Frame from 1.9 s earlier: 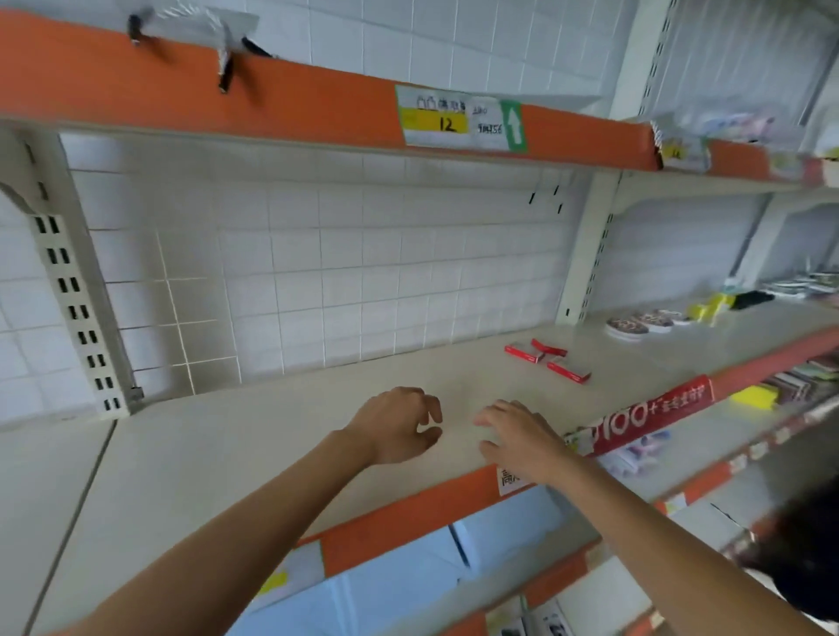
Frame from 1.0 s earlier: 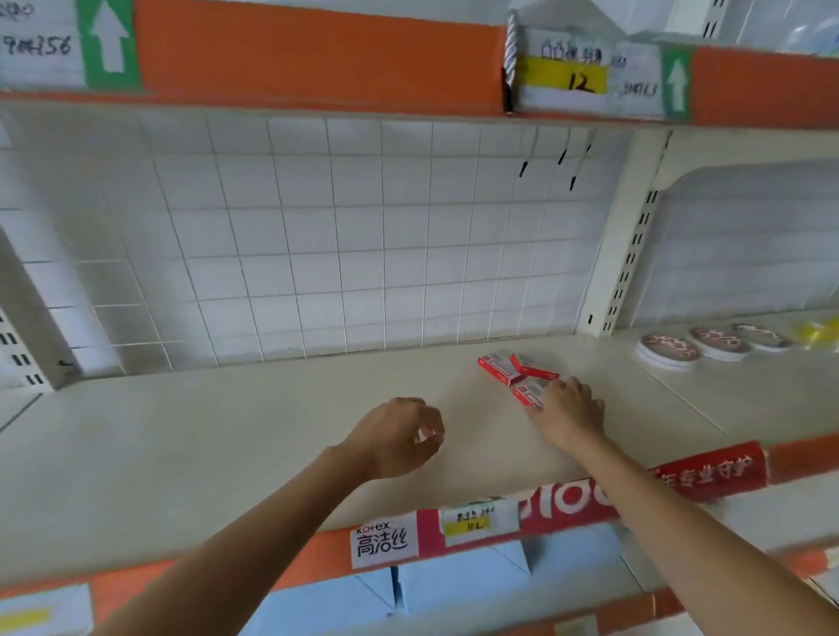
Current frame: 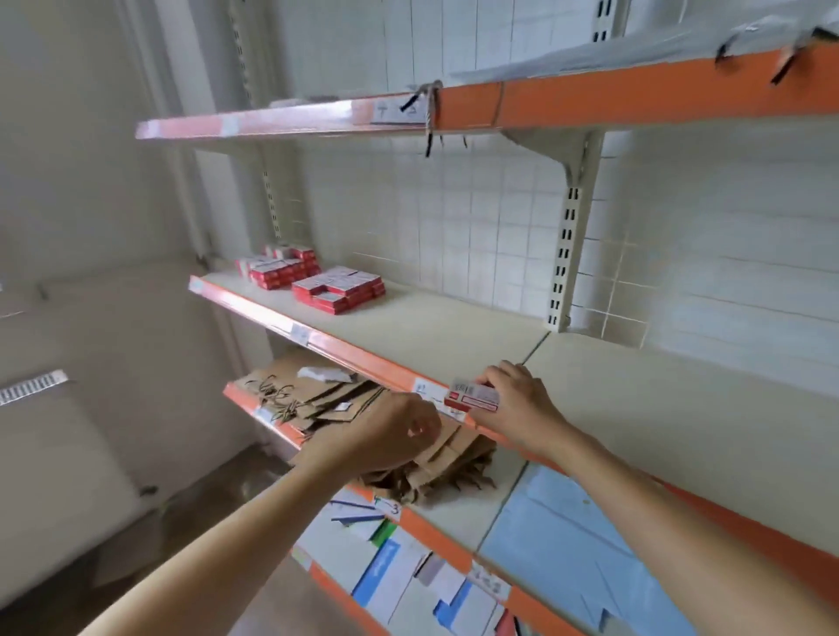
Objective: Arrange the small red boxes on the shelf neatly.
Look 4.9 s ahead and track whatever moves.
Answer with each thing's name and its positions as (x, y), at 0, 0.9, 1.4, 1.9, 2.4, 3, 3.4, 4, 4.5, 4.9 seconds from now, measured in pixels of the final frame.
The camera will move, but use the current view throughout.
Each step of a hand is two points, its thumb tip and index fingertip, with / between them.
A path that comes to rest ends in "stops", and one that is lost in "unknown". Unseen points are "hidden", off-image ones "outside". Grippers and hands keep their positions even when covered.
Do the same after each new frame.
small red and white box: (473, 397) (403, 325) (407, 326) (409, 320) (409, 319) (335, 292) stops
left hand: (429, 427)/(433, 432) (370, 330)/(375, 329) (398, 328)/(403, 321) (395, 309)/(398, 310) (407, 332)/(398, 320) (314, 310)/(318, 312) (318, 310)/(323, 311) (472, 351)/(481, 356) (787, 518)/(802, 521) outside
right hand: (462, 407)/(470, 382) (405, 330)/(410, 319) (445, 331)/(439, 330) (447, 334)/(439, 331) (418, 322)/(427, 325) (323, 296)/(336, 279) (327, 291)/(332, 283) (513, 370)/(514, 356) (835, 541)/outside outside

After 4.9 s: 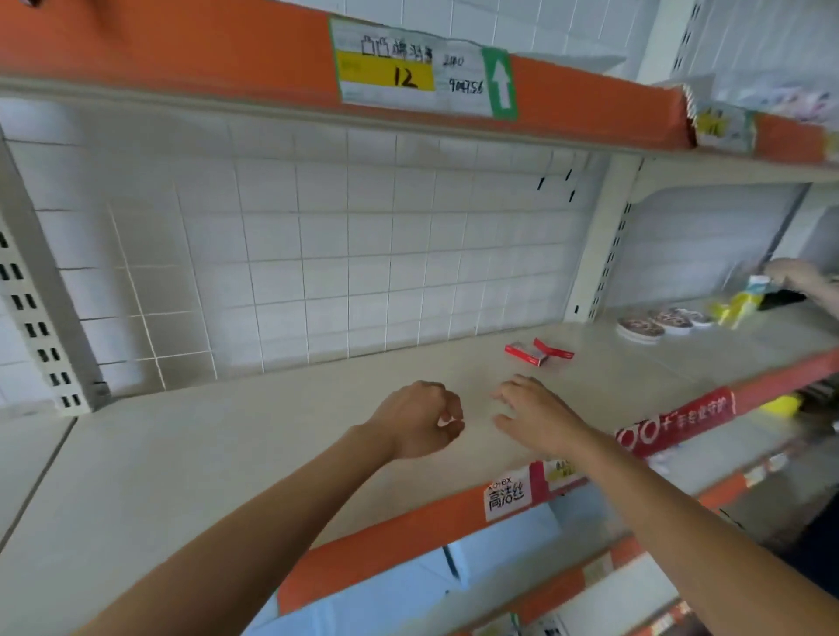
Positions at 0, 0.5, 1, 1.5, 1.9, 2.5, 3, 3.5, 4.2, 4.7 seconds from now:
small red and white box: (553, 349) (558, 349) (562, 349) (483, 385) (155, 571) outside outside outside outside outside
left hand: (463, 415)/(463, 411) (493, 382)/(492, 383) (531, 380)/(527, 382) (464, 428)/(456, 425) outside/(162, 628) outside outside outside outside outside
right hand: (492, 410)/(489, 388) (530, 360)/(521, 339) (559, 355)/(547, 340) (454, 400)/(436, 372) (172, 552)/(145, 504) outside outside outside outside outside

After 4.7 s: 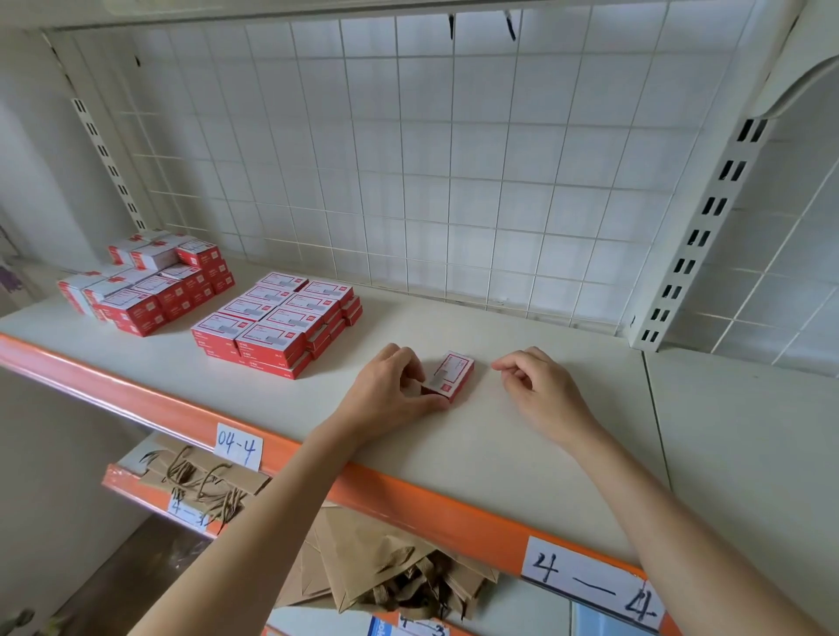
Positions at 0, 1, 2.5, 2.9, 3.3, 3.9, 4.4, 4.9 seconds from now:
small red and white box: (450, 375) (301, 284) (278, 277) stops
small red and white box: outside outside outside outside outside outside outside (556, 591)
left hand: (447, 400)/(422, 380) (262, 306)/(271, 302) outside outside outside outside outside outside
right hand: (508, 373)/(493, 369) (296, 294)/(306, 274) outside outside outside outside outside outside/(545, 567)

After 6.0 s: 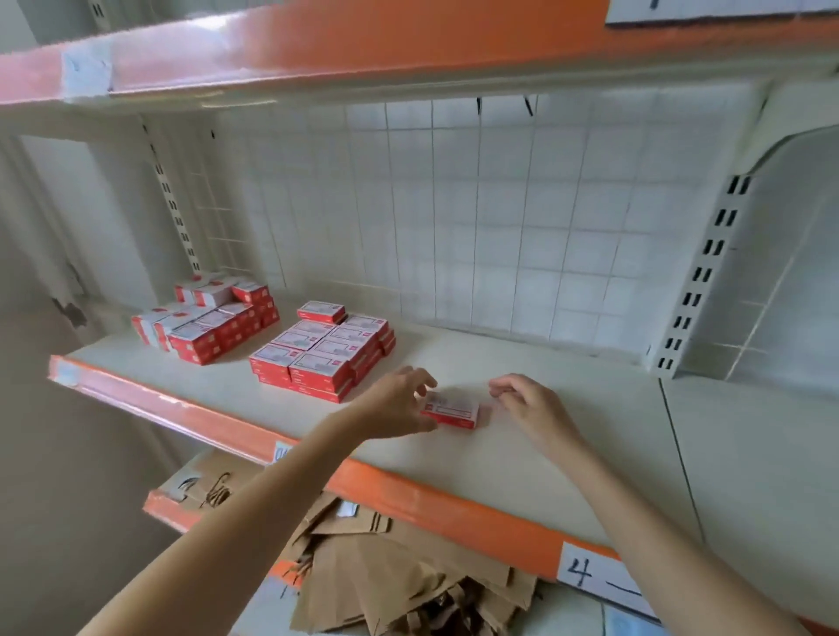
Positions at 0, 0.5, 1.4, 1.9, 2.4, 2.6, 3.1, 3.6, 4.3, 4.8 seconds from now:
small red and white box: (450, 412) (456, 404) (469, 396) (380, 330) (359, 316) stops
left hand: (437, 418)/(435, 383) (437, 384)/(434, 405) (456, 427)/(454, 408) (336, 342)/(339, 338) (296, 332)/(304, 331) (284, 326)/(293, 324) (192, 295)/(201, 291) (199, 271)/(215, 262) (214, 279)/(233, 279) (214, 278)/(228, 279)
right hand: (500, 395)/(488, 386) (502, 396)/(491, 390) (447, 405)/(473, 387) (374, 339)/(375, 317) (348, 317)/(358, 293) (309, 303)/(318, 279) (236, 298)/(251, 283) (238, 290)/(258, 278) (240, 297)/(245, 282) (241, 297)/(246, 284)

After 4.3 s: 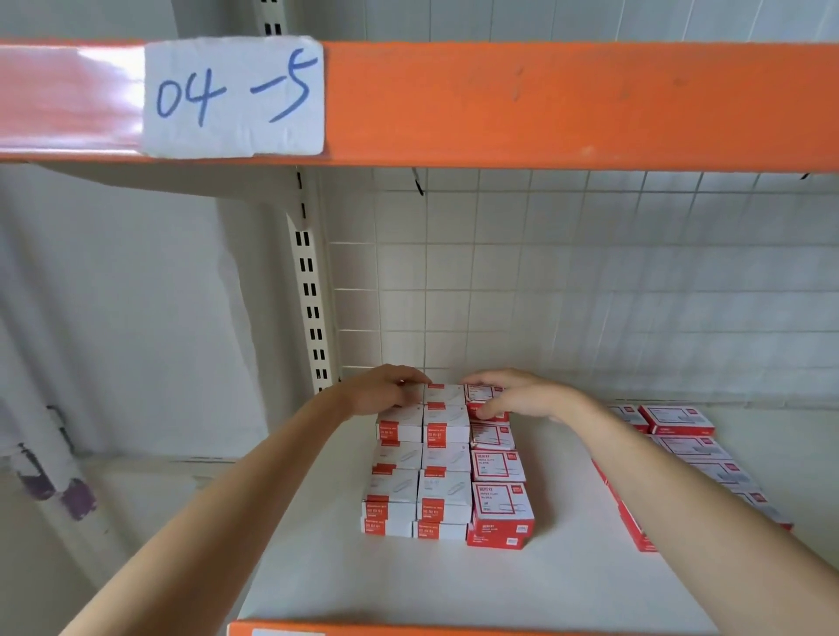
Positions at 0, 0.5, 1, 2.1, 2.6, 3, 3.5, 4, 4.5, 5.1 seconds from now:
left hand: (416, 395)/(431, 389) (417, 394)/(432, 390) (413, 392)/(403, 371) (410, 421)/(400, 394) (409, 438)/(414, 419) (424, 519)/(410, 452) (421, 515)/(402, 462) (433, 524)/(396, 469) (432, 527)/(390, 459) (405, 517)/(397, 475)
right hand: (478, 416)/(456, 391) (474, 415)/(457, 393) (477, 421)/(484, 369) (458, 429)/(474, 412) (469, 446)/(476, 421) (478, 529)/(483, 429) (479, 529)/(483, 442) (487, 544)/(486, 448) (483, 545)/(487, 451) (485, 542)/(486, 455)

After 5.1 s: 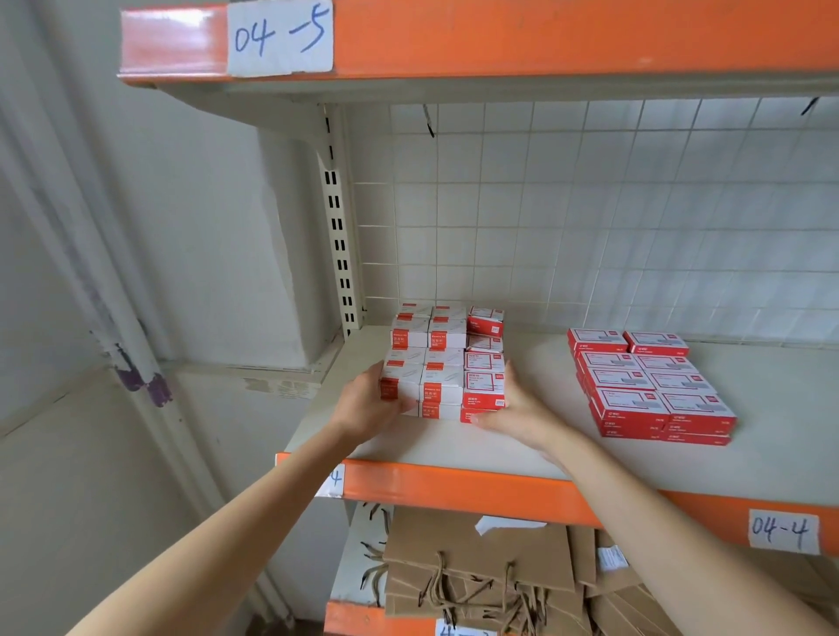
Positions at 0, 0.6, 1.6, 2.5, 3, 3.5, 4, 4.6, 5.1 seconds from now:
left hand: (410, 402)/(405, 373) (426, 393)/(399, 359) (441, 338)/(419, 318) (436, 332)/(418, 308) (547, 330)/(526, 307) (607, 334)/(616, 356) (599, 344)/(595, 352) (613, 377)/(627, 376) (641, 409)/(616, 379)
right hand: (474, 425)/(480, 363) (455, 411)/(476, 343) (481, 327)/(492, 310) (489, 321)/(500, 299) (595, 335)/(593, 309) (656, 338)/(637, 351) (671, 352)/(653, 358) (682, 379)/(669, 360) (686, 429)/(675, 368)

